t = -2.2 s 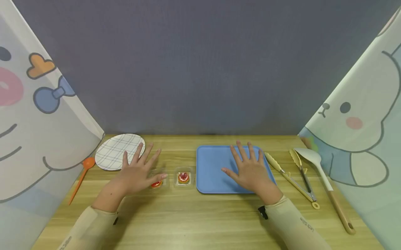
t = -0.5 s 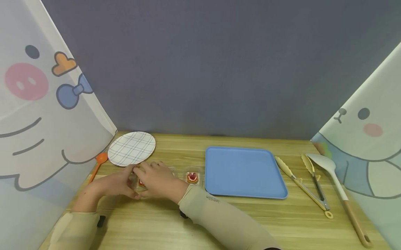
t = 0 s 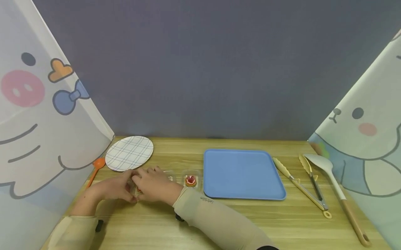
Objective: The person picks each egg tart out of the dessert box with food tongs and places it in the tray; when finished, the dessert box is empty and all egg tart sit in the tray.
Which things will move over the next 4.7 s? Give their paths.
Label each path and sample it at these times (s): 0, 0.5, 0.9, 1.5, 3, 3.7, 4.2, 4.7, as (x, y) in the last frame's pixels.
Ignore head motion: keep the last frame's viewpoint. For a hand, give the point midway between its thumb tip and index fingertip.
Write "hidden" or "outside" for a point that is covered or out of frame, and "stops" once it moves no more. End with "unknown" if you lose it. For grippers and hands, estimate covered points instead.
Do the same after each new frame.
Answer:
clear plastic dessert box lid: (142, 187) (142, 187) (141, 186) (141, 183) (180, 190) (144, 213) (135, 221) (136, 220)
right hand: (131, 195) (132, 196) (130, 195) (130, 193) (173, 183) (135, 210) (127, 216) (129, 210)

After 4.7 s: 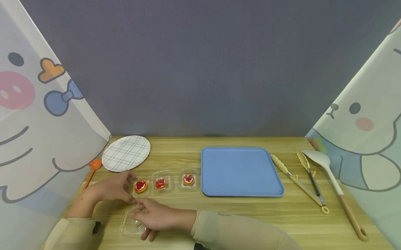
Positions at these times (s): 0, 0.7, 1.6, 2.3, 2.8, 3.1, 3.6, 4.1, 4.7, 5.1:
left hand: (130, 193) (136, 183) (151, 187) (153, 190) stops
right hand: (127, 212) (145, 192) (154, 180) (153, 186) stops

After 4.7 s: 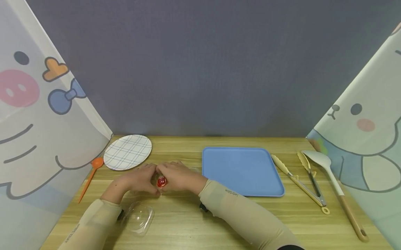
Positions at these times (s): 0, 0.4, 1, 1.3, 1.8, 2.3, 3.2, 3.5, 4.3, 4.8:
clear plastic dessert box lid: (162, 180) (164, 179) (167, 176) (167, 172) (172, 170) (174, 196) (171, 218) stops
left hand: (156, 190) (154, 189) (157, 189) (159, 187) (158, 185) (157, 185) (157, 185) (157, 185) (164, 177) (176, 179)
right hand: (156, 186) (156, 184) (159, 181) (161, 176) (161, 171) (161, 189) (165, 211) (166, 211) (178, 190) (185, 176)

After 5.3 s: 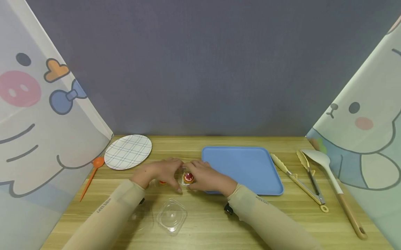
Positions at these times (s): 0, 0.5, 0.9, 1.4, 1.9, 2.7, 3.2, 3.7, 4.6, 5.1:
clear plastic dessert box lid: (189, 176) (188, 176) (188, 176) (189, 175) (189, 172) (192, 181) (196, 196) (200, 216) (190, 216) (190, 214)
right hand: (183, 179) (183, 181) (183, 181) (182, 181) (183, 179) (182, 184) (187, 191) (192, 217) (184, 214) (186, 210)

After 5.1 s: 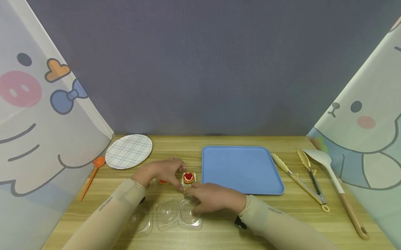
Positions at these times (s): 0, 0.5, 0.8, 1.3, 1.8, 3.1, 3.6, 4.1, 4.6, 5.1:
yellow and steel food tongs: (305, 179) (305, 179) (305, 179) (305, 179) (305, 179) (306, 179) (307, 174) (308, 169) (287, 158) (258, 152)
left hand: (181, 184) (168, 172) (145, 177) (131, 186) (132, 188) (134, 189) stops
right hand: (186, 210) (198, 196) (214, 183) (264, 158) (309, 170) (309, 172) (314, 170) (312, 167) (289, 157) (259, 151)

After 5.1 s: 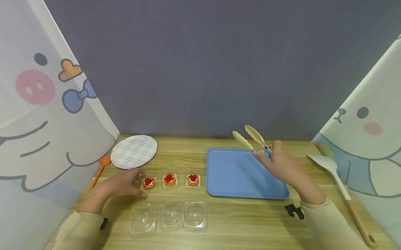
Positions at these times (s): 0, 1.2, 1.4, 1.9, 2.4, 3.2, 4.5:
yellow and steel food tongs: (265, 153) (186, 168) (183, 170) (173, 173) (171, 170) stops
right hand: (264, 154) (181, 173) (176, 174) (168, 177) (164, 175) (162, 179) (158, 178)

